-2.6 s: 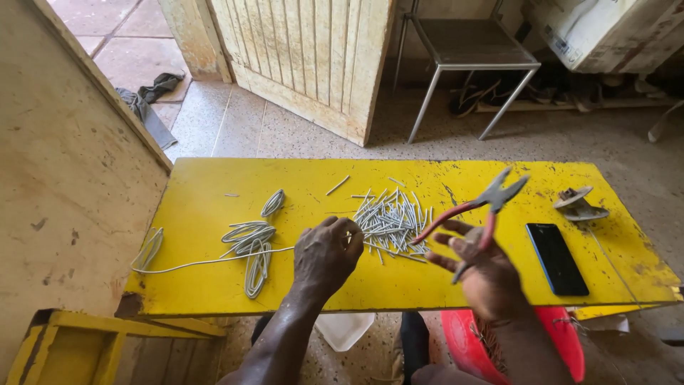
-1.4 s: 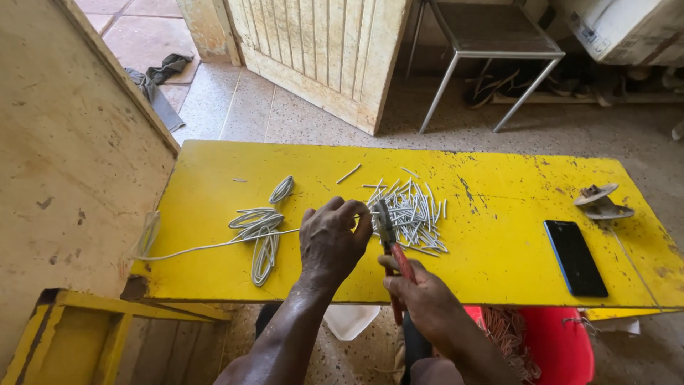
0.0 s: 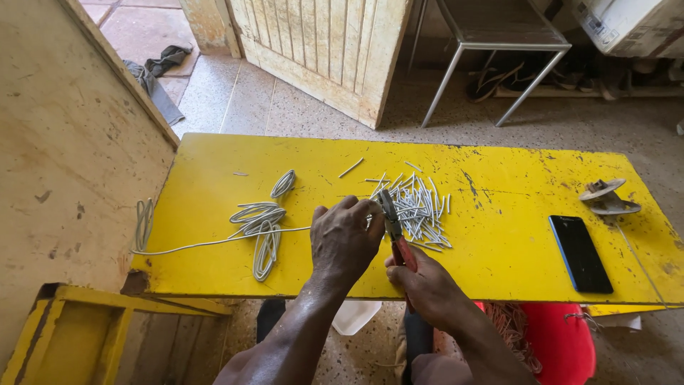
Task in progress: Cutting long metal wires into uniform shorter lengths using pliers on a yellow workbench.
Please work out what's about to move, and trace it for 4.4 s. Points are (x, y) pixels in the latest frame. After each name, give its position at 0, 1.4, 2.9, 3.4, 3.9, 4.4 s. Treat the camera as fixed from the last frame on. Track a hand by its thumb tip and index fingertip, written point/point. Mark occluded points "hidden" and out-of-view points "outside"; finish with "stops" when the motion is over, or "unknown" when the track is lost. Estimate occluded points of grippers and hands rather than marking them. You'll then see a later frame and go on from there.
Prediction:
red-handled pliers: (397, 235) (401, 237) (388, 235) (386, 236) (385, 233) (382, 231)
coiled metal wire with a long loose end: (144, 230) (154, 248) (189, 238) (187, 240) (183, 241) (185, 248)
left hand: (382, 210)/(379, 219) (378, 210)/(377, 213) (365, 211)/(367, 218) stops
right hand: (390, 269)/(388, 271) (387, 253)/(384, 272) (378, 263)/(394, 275) (376, 262)/(384, 270) (375, 255)/(389, 270) (369, 250)/(381, 277)

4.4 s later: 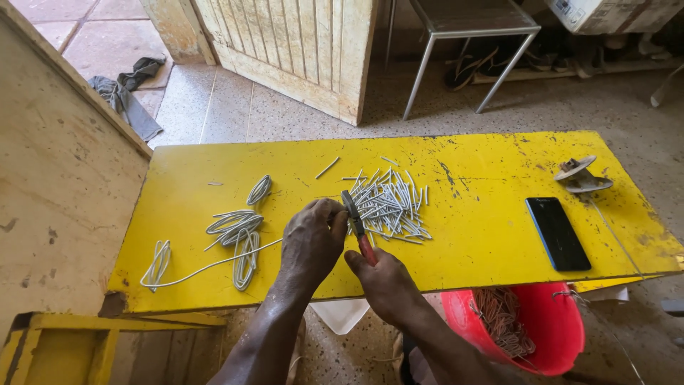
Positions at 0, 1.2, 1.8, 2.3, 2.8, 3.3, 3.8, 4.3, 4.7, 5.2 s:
red-handled pliers: (359, 230) (373, 234) (371, 236) (366, 235) (365, 233) (372, 222) (369, 226) (363, 223) (374, 228) (376, 231)
coiled metal wire with a long loose end: (157, 265) (177, 259) (197, 227) (198, 251) (197, 280) (218, 277) (212, 264) (182, 294) (216, 276) (225, 251)
left hand: (344, 211)/(343, 217) (333, 212)/(343, 197) (336, 212)/(349, 205) (339, 217)/(347, 214) (348, 208)/(346, 223) (341, 208)/(343, 211) (345, 210)/(348, 211) (343, 208)/(335, 221) (332, 214)/(339, 202) (330, 215)/(337, 211)
right hand: (347, 250)/(362, 276) (363, 261)/(361, 264) (363, 266)/(377, 278) (357, 263)/(374, 278) (355, 260)/(371, 273) (359, 237)/(372, 259) (354, 243)/(372, 265) (351, 242)/(356, 263) (363, 255)/(356, 258) (370, 261)/(362, 256)

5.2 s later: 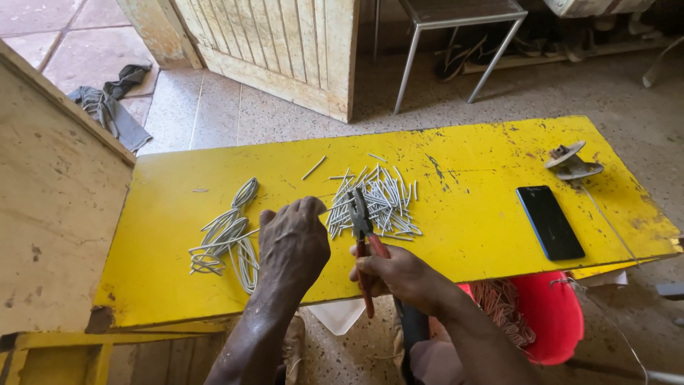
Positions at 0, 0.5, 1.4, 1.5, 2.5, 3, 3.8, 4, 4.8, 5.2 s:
red-handled pliers: (363, 231) (393, 205) (355, 244) (354, 243) (357, 235) (357, 239) (352, 228) stops
coiled metal wire with a long loose end: (208, 260) (212, 285) (227, 257) (226, 254) (225, 236) (223, 235) (222, 235) (222, 239) (223, 244) (239, 279)
left hand: (315, 217)/(323, 213) (315, 223)/(327, 222) (327, 210)/(325, 231) (327, 215)/(326, 236) (338, 217)/(339, 220) (338, 221)/(338, 227) (328, 210)/(336, 205) (327, 211)/(334, 205) (324, 218)/(334, 210) (322, 218)/(331, 207)
right hand: (359, 261)/(351, 257) (376, 228)/(369, 223) (352, 273)/(355, 279) (350, 272)/(361, 280) (346, 249)/(349, 282) (342, 252)/(349, 287) (336, 249)/(347, 272) (335, 251)/(355, 271) (357, 263)/(332, 250) (355, 270)/(336, 261)

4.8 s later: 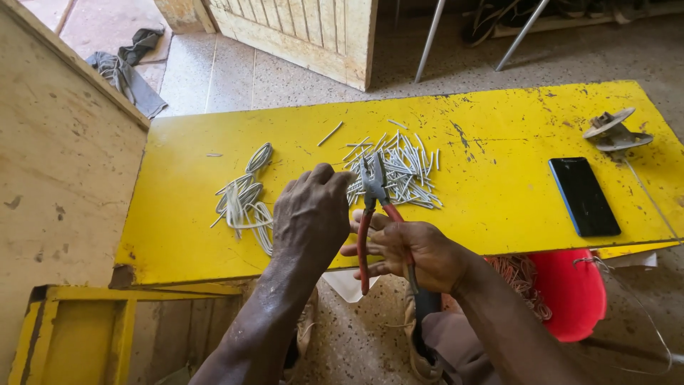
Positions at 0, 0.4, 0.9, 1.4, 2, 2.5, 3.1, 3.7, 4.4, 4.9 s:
red-handled pliers: (376, 200) (373, 201) (373, 201) (431, 169) (391, 192) (383, 198) (375, 203) (372, 201) (365, 200) (363, 205)
coiled metal wire with a long loose end: (237, 209) (254, 244) (256, 255) (328, 219) (288, 222) (282, 223) (301, 233) (305, 232) (305, 232) (299, 238)
left hand: (341, 185)/(352, 178) (339, 185)/(349, 174) (340, 202)/(344, 198) (346, 240)/(345, 215) (297, 181)/(307, 179) (290, 180)/(304, 178) (314, 194)/(326, 195) (316, 192)/(329, 193) (315, 193)/(329, 191) (312, 195)/(321, 196)
right hand: (374, 232)/(348, 219) (371, 241)/(351, 231) (366, 215)/(355, 221) (402, 181)/(401, 178) (383, 223)/(391, 209) (379, 245)/(371, 218) (374, 243)/(365, 222) (368, 220)/(366, 225) (348, 216)/(354, 238) (358, 226)/(354, 234)

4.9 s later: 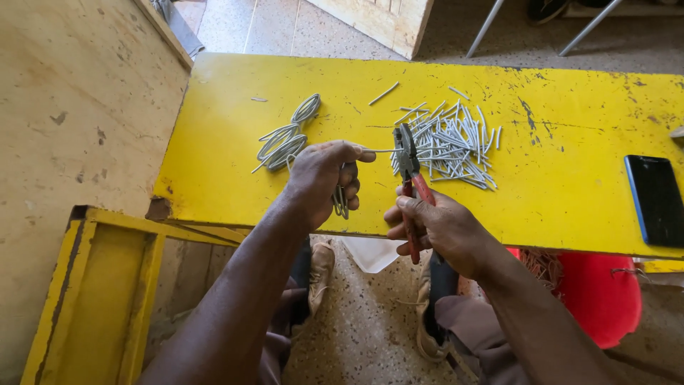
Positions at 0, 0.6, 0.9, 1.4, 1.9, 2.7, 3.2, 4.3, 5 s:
red-handled pliers: (409, 173) (408, 171) (406, 172) (411, 172) (398, 180) (403, 176) (413, 169) (480, 138) (452, 150)
coiled metal wire with a long loose end: (340, 197) (335, 197) (342, 155) (322, 191) (317, 195) (320, 189) (320, 182) (293, 152) (353, 201)
left hand: (360, 153)/(368, 157) (357, 143)/(364, 152) (360, 146)/(368, 154) (342, 135)/(345, 145) (339, 138)/(346, 146) (331, 115)/(347, 135) (305, 102)/(349, 134) (266, 104)/(283, 115) (370, 152)/(377, 151)
right hand: (402, 194)/(393, 202) (391, 191)/(391, 209) (390, 195)/(389, 202) (406, 197)/(383, 189) (402, 223)/(375, 198) (399, 217)/(378, 197) (410, 210)/(385, 192) (461, 187)/(435, 149) (423, 166)/(417, 162)

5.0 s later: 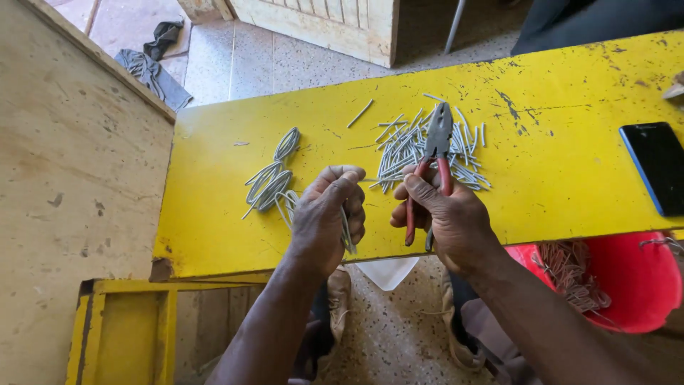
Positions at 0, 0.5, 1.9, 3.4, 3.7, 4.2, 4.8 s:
red-handled pliers: (436, 156) (448, 151) (452, 158) (418, 188) (410, 199) (392, 199) (386, 201)
coiled metal wire with a long loose end: (346, 227) (346, 229) (372, 195) (345, 225) (347, 224) (359, 232) (363, 233)
left hand: (353, 175)/(361, 171) (362, 178)/(370, 174) (383, 188)/(390, 213) (345, 173)/(352, 189) (343, 171)/(354, 184) (366, 174)/(375, 188) (364, 178)/(373, 189)
right hand: (410, 178)/(404, 174) (412, 184)/(416, 165) (431, 183)/(427, 175) (411, 210)/(408, 211) (401, 225)/(403, 234) (382, 225)/(395, 236) (383, 222)/(385, 220)

